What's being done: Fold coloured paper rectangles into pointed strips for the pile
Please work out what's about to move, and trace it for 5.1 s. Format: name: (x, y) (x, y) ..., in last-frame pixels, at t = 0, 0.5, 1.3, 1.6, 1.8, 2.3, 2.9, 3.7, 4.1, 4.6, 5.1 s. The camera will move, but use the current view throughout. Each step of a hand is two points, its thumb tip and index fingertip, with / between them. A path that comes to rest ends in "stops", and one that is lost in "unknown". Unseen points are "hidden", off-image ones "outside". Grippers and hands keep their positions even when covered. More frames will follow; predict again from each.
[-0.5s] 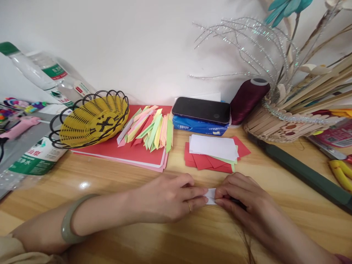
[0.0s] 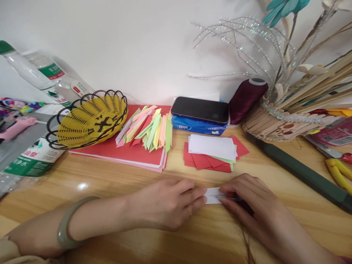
white folded paper strip: (213, 195) (219, 195) (217, 196) (218, 196) (220, 197) (219, 196) (218, 195) (216, 197) (228, 200) (216, 195) (221, 202)
left hand: (196, 207)/(205, 197) (195, 218)/(206, 202) (196, 217)/(206, 203) (199, 216)/(207, 205) (199, 217)/(206, 205) (196, 214)/(207, 203) (195, 211)/(205, 205) (195, 220)/(205, 206) (213, 220)/(221, 205) (195, 216)/(202, 202) (205, 210)/(199, 210)
right hand: (225, 198)/(223, 197) (236, 194)/(236, 201) (232, 192)/(232, 198) (232, 192)/(234, 199) (234, 191)/(233, 197) (221, 247)/(212, 203) (220, 255)/(207, 202) (228, 258)/(214, 202) outside/(235, 208) (240, 239)/(233, 206) (246, 230)/(225, 211)

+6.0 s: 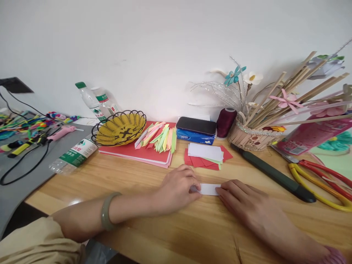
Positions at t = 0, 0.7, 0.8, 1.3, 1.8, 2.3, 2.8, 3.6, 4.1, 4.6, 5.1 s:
white folded paper strip: (209, 189) (205, 188) (205, 188) (206, 188) (207, 187) (208, 185) (208, 186) (213, 179) (217, 186) stops
left hand: (201, 193)/(199, 191) (196, 194)/(197, 195) (197, 194)/(197, 192) (191, 202)/(197, 194) (198, 196)/(196, 193) (200, 185)/(199, 187) (198, 181)/(195, 182) (200, 182)/(198, 180) (213, 187)/(212, 202) (212, 187)/(209, 199) (211, 186)/(207, 199)
right hand: (228, 198)/(219, 196) (220, 208)/(203, 196) (218, 206)/(203, 197) (218, 206)/(209, 196) (218, 203)/(209, 198) (220, 189)/(213, 191) (218, 181)/(217, 189) (221, 178)/(219, 179) (221, 185)/(212, 193) (220, 182)/(210, 185) (220, 188)/(219, 200)

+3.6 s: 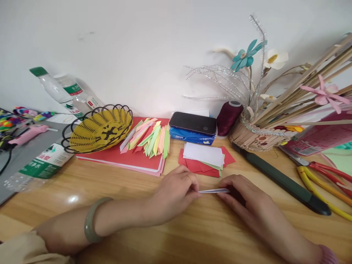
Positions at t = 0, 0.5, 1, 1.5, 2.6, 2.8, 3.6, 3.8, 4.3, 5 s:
white folded paper strip: (212, 191) (219, 204) (216, 203) (216, 203) (215, 193) (217, 190) (216, 193) (217, 197) (216, 212) (216, 194)
left hand: (197, 193)/(195, 192) (214, 205)/(212, 222) (212, 205)/(208, 218) (211, 203)/(206, 219) (201, 189)/(201, 201) (203, 188)/(201, 197) (198, 191)/(195, 200) (199, 195)/(197, 204) (208, 214)/(205, 211) (196, 190)/(199, 191)
right hand: (222, 190)/(219, 190) (225, 206)/(212, 214) (224, 202)/(211, 205) (222, 209)/(220, 221) (226, 197)/(225, 212) (233, 184)/(232, 198) (236, 195)/(236, 210) (232, 200)/(232, 209) (224, 211)/(223, 219) (239, 193)/(236, 200)

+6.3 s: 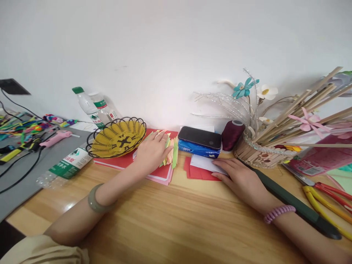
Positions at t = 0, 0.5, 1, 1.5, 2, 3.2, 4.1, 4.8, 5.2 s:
white paper rectangle: (207, 164) (208, 157) (204, 166) (211, 193) (217, 206) (215, 200) (214, 202) (220, 202) (218, 204)
left hand: (171, 145)/(168, 134) (196, 178)/(197, 166) (198, 174)/(187, 172) (200, 193)/(196, 193) (201, 207)/(205, 208) (192, 199)/(194, 202) (192, 196)/(194, 198) (201, 216)/(211, 208) (193, 224)/(201, 209)
right hand: (215, 171)/(212, 162) (222, 163)/(217, 164) (221, 172)/(216, 171) (228, 201)/(215, 195) (233, 213)/(226, 213) (232, 202)/(232, 202) (230, 204)/(236, 212) outside/(211, 213) (217, 258)/(214, 213)

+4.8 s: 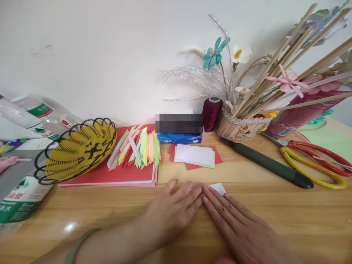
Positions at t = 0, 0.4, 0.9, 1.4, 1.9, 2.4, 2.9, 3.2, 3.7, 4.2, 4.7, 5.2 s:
white paper rectangle: (210, 191) (207, 193) (203, 195) (202, 194) (199, 194) (195, 204) (209, 191) (209, 192) (220, 195) (209, 201) (206, 199) (208, 197)
left hand: (195, 207)/(204, 196) (187, 219)/(194, 200) (169, 212)/(185, 202) (172, 216)/(186, 202) (162, 212)/(183, 205) (167, 213)/(176, 211) (193, 195)/(198, 178) (230, 213)/(218, 187) (233, 211)/(216, 196) (222, 205)/(205, 192) (211, 194)/(201, 189) (211, 194)/(201, 186)
right hand: (212, 256)/(203, 203) (217, 246)/(206, 202) (235, 233)/(223, 198) (215, 238)/(201, 203) (236, 226)/(221, 197) (216, 212)/(208, 194) (222, 196)/(228, 206) (223, 211)/(229, 217) (223, 210)/(228, 220) (223, 211)/(205, 191) (236, 204)/(212, 190) (235, 209)/(211, 195)

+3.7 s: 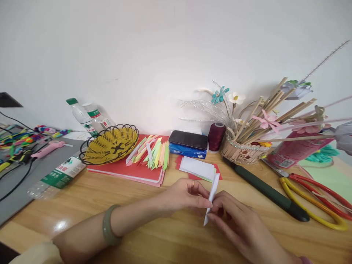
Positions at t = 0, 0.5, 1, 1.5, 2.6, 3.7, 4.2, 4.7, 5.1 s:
white paper rectangle: (212, 198) (203, 202) (200, 200) (202, 199) (205, 198) stops
left hand: (217, 206)/(209, 201) (210, 202)/(201, 196) (204, 193)/(198, 194) (204, 194)/(199, 192) (185, 216)/(187, 213) (189, 221)/(194, 213) (189, 221)/(194, 212) (186, 219)/(192, 211) (186, 213)/(190, 206)
right hand: (212, 211)/(216, 221) (213, 213)/(201, 192) (225, 210)/(206, 192) (223, 213)/(205, 199) (201, 212)/(202, 221) (202, 207)/(203, 215) (202, 208)/(203, 216) (206, 218)/(195, 214) (221, 228)/(198, 220)

